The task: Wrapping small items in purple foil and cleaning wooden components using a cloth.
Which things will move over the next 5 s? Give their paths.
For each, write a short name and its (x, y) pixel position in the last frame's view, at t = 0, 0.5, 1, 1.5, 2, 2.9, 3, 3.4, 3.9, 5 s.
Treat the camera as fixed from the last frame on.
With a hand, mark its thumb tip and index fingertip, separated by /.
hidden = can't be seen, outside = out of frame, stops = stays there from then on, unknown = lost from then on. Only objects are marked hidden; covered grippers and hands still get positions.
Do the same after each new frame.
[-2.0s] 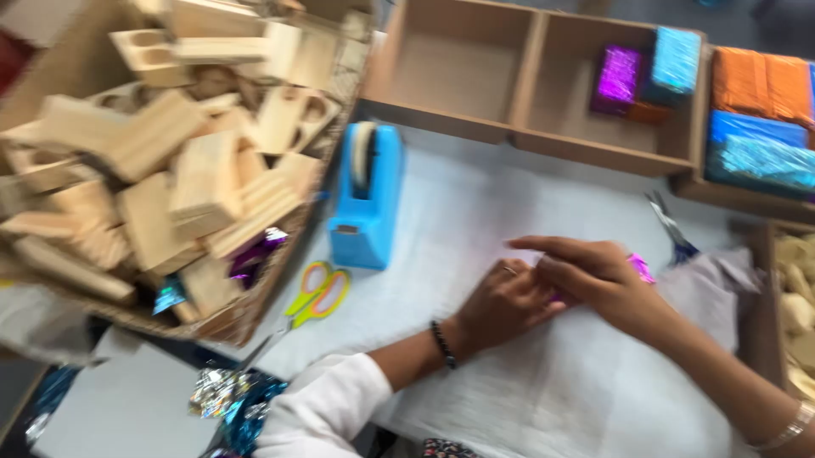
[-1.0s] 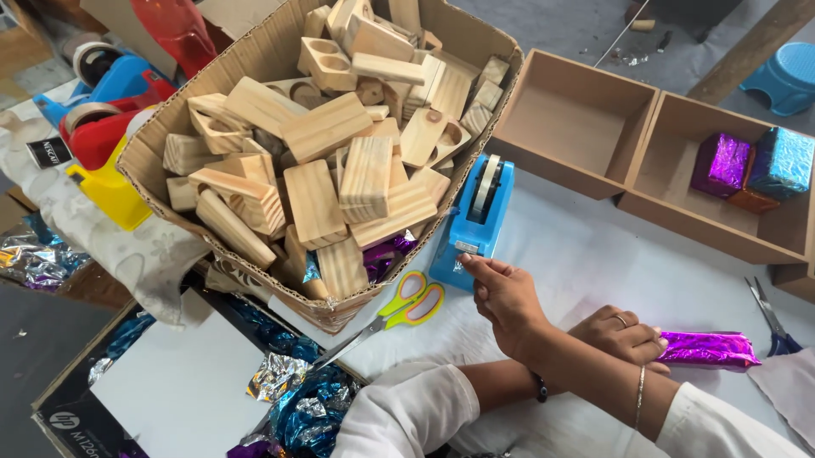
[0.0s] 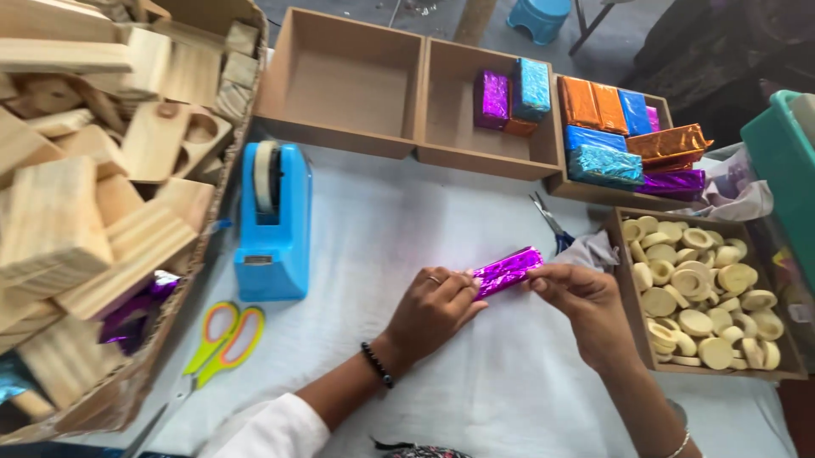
purple foil-wrapped block: (499, 275) (501, 284) (493, 288) (496, 288) (493, 289) (495, 287) (495, 285) (495, 285) (496, 284) (479, 286)
left hand: (483, 311)/(472, 287) (481, 320)/(479, 298) (482, 322)/(482, 308) (485, 321)/(484, 310) (482, 323)/(481, 306) (480, 317)/(475, 298) (479, 317)/(473, 298) (480, 318)/(473, 299) (480, 315)/(473, 294) (422, 303)/(422, 283)
right hand: (538, 286)/(532, 273) (534, 290)/(536, 248) (512, 303)/(540, 257) (505, 304)/(546, 249) (499, 320)/(539, 248) (497, 315)/(529, 247) (495, 322)/(513, 264) (484, 333)/(503, 283) (483, 334)/(505, 287) (503, 319)/(511, 280)

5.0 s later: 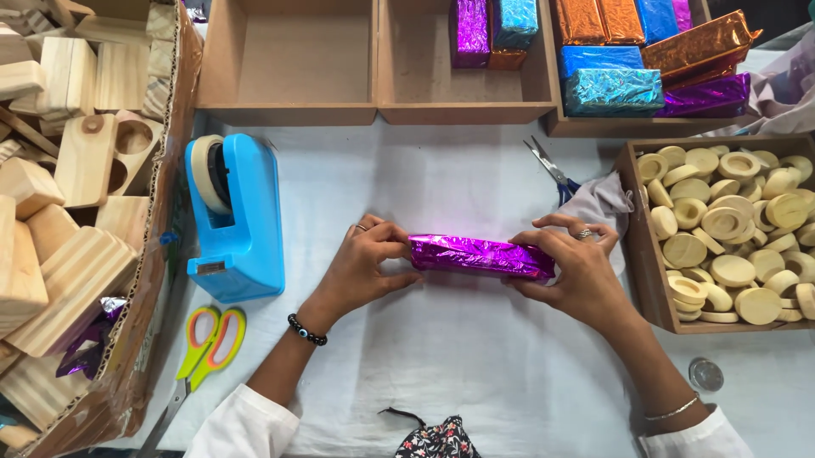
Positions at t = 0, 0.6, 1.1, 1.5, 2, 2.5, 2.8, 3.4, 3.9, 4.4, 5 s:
purple foil-wrapped block: (480, 256) (480, 253) (470, 235) (469, 229) (469, 231) (468, 231) (464, 227) (465, 222) (462, 218) (462, 222) (463, 215)
left hand: (419, 281)/(416, 260) (409, 264)/(407, 254) (417, 251)/(418, 243) (479, 294)/(445, 217) (473, 294)/(450, 222) (478, 309)/(457, 225) (469, 304)/(462, 228) (472, 288)/(475, 241) (471, 265)/(474, 221) (449, 260)/(467, 239) (456, 276)/(467, 272)
right hand: (511, 287)/(516, 245) (513, 288)/(522, 246) (512, 270)/(512, 239) (493, 292)/(481, 237) (490, 289)/(474, 239) (487, 284)/(479, 244) (481, 286)/(475, 270) (512, 278)/(489, 262) (481, 277)/(480, 250) stops

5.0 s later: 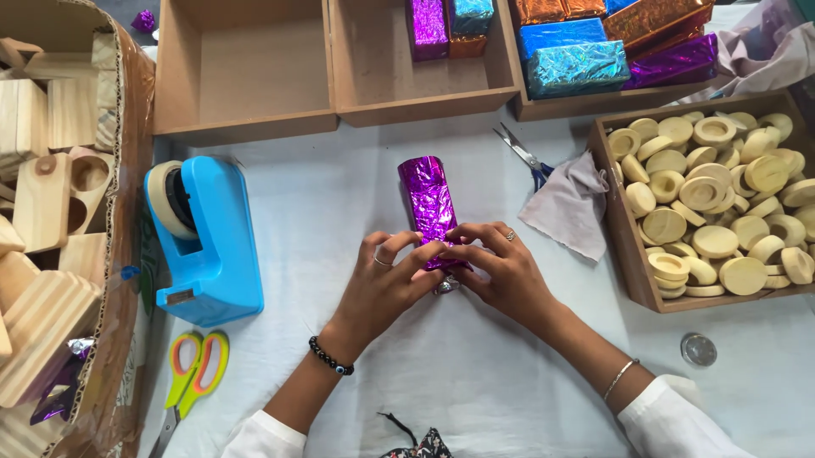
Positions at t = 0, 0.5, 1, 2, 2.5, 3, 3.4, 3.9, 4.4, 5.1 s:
left hand: (429, 276)/(439, 271) (438, 275)/(428, 228) (436, 273)/(436, 237) (437, 271)/(445, 237) (438, 271)/(440, 245) (438, 272)/(442, 252) (433, 277)/(447, 249) (431, 279)/(443, 249) (441, 277)/(451, 246) (439, 265)/(451, 246)
right hand: (453, 273)/(448, 250) (480, 267)/(454, 263) (471, 285)/(451, 264) (454, 269)/(450, 258) (461, 282)/(449, 279) (454, 285)/(456, 277) (457, 278)/(460, 275) (461, 273)/(462, 253) (301, 298)/(290, 286) (179, 297)/(184, 299)

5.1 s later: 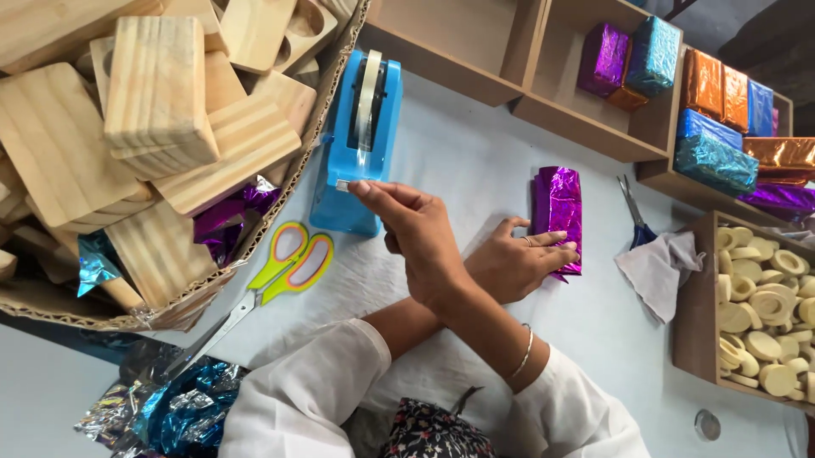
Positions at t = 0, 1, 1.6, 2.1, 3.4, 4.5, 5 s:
purple foil-wrapped block: (558, 219) (563, 216) (572, 220) (569, 219) (600, 248) (598, 246) (624, 270)
left hand: (547, 266)/(571, 253) (547, 265)/(584, 232) (553, 274)/(582, 242) (548, 276)/(583, 242) (577, 270)/(582, 227) (581, 261)/(586, 221) (628, 288)/(635, 251)
right hand: (361, 187)/(349, 191) (565, 316)/(570, 301) (564, 273)/(600, 242) (556, 293)/(576, 264) (590, 274)/(657, 219) (602, 285)/(667, 236) (618, 287)/(626, 247)

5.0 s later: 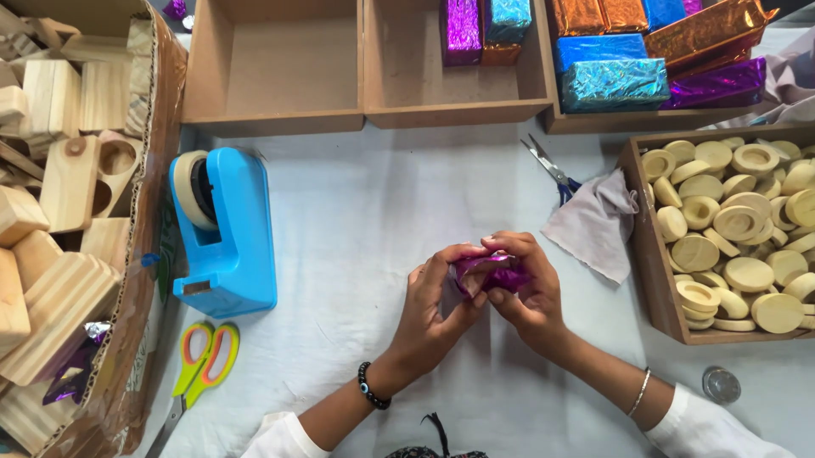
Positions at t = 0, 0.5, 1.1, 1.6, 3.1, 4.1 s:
purple foil-wrapped block: (485, 274) (501, 277) (492, 275) (483, 283) (481, 287) (479, 294)
left hand: (484, 295)/(480, 253) (485, 276)/(490, 257) (483, 356)/(492, 305) (468, 327)/(506, 285) (501, 237)/(468, 203) (489, 254)/(482, 249)
right hand: (490, 292)/(491, 245) (492, 270)/(495, 257) (502, 268)/(483, 265) (589, 277)/(546, 203) (482, 324)/(495, 268) (501, 320)/(502, 277)

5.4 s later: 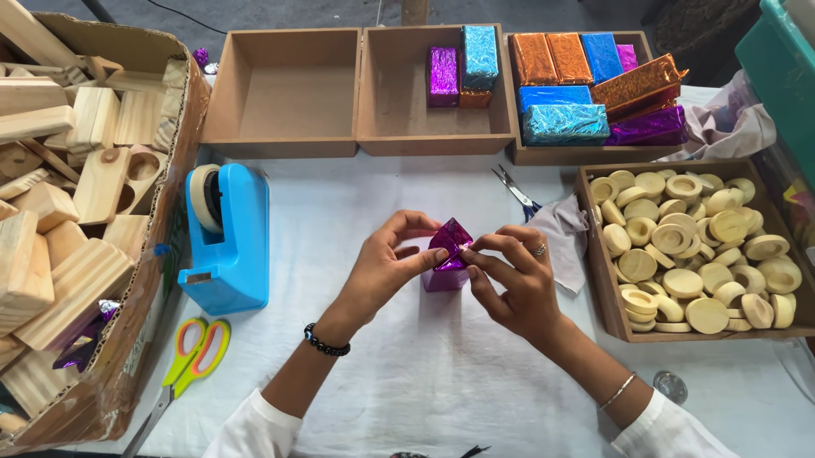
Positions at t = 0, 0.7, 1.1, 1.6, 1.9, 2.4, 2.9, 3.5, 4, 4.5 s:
purple foil-wrapped block: (447, 258) (445, 255) (442, 255) (449, 260) (450, 262) (449, 263) (448, 258) (444, 257) (407, 239) (437, 238)
left hand: (445, 253)/(438, 231) (441, 244)/(457, 235) (438, 245)/(451, 237) (450, 252)/(456, 241) (453, 257)/(458, 246) (448, 254)/(459, 248) (458, 279)/(457, 243) (451, 275)/(450, 253) (373, 223)/(385, 207) (420, 219)/(420, 206)
right hand: (471, 267)/(465, 253) (456, 251)/(456, 220) (461, 247)/(458, 228) (463, 244)/(457, 232) (460, 251)/(458, 238) (464, 264)/(459, 242) (471, 258)/(465, 237) (473, 266)/(468, 248) (291, 269)/(279, 275) (221, 240)/(228, 250)

